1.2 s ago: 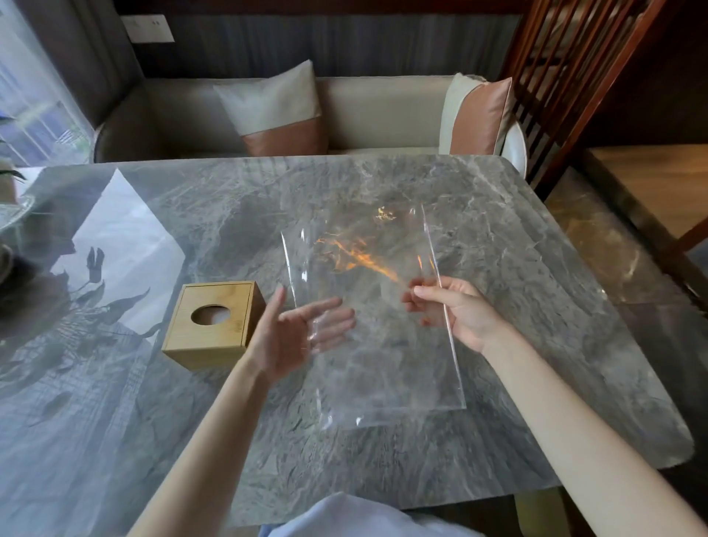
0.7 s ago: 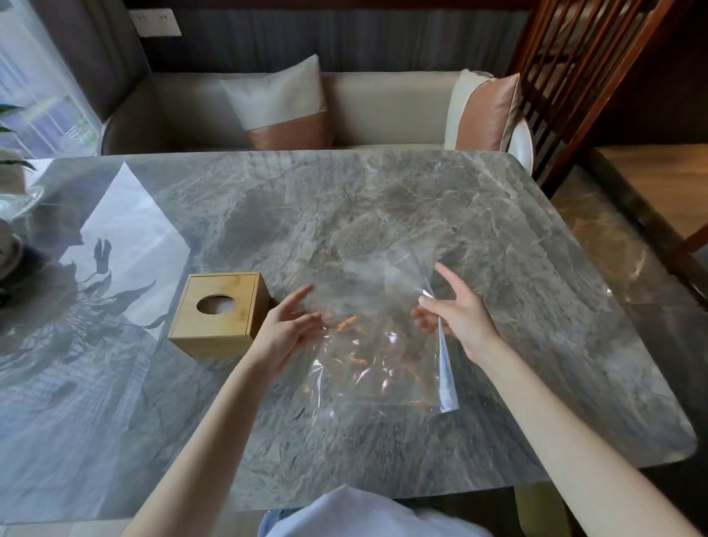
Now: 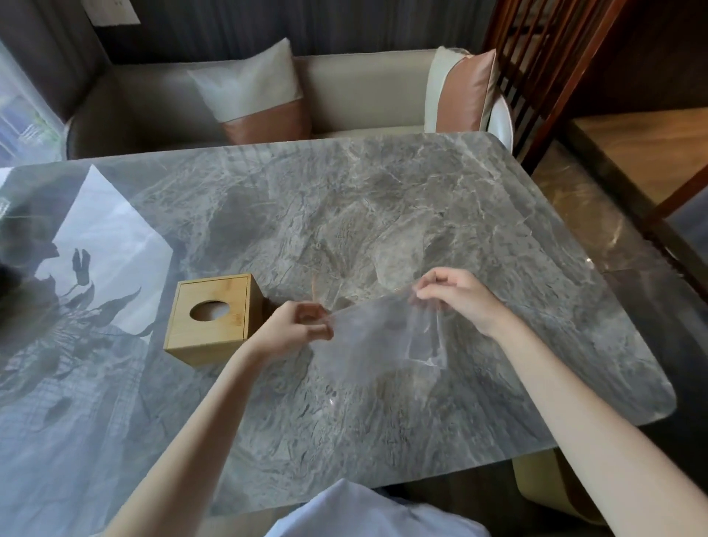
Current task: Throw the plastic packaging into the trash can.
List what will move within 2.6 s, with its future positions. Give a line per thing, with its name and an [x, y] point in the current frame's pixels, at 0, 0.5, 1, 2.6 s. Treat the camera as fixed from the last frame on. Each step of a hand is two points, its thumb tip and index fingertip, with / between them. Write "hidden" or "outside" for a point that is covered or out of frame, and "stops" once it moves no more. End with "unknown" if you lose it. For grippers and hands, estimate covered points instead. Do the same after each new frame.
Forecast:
clear plastic packaging bag: [382, 334] [424, 304] [630, 340] [588, 466]
left hand: [339, 336]/[337, 328] [381, 325]/[383, 327] [597, 360]/[596, 351] [581, 468]/[569, 464]
right hand: [417, 293]/[419, 294] [485, 295]/[438, 301] [644, 371]/[643, 360] [594, 502]/[606, 504]

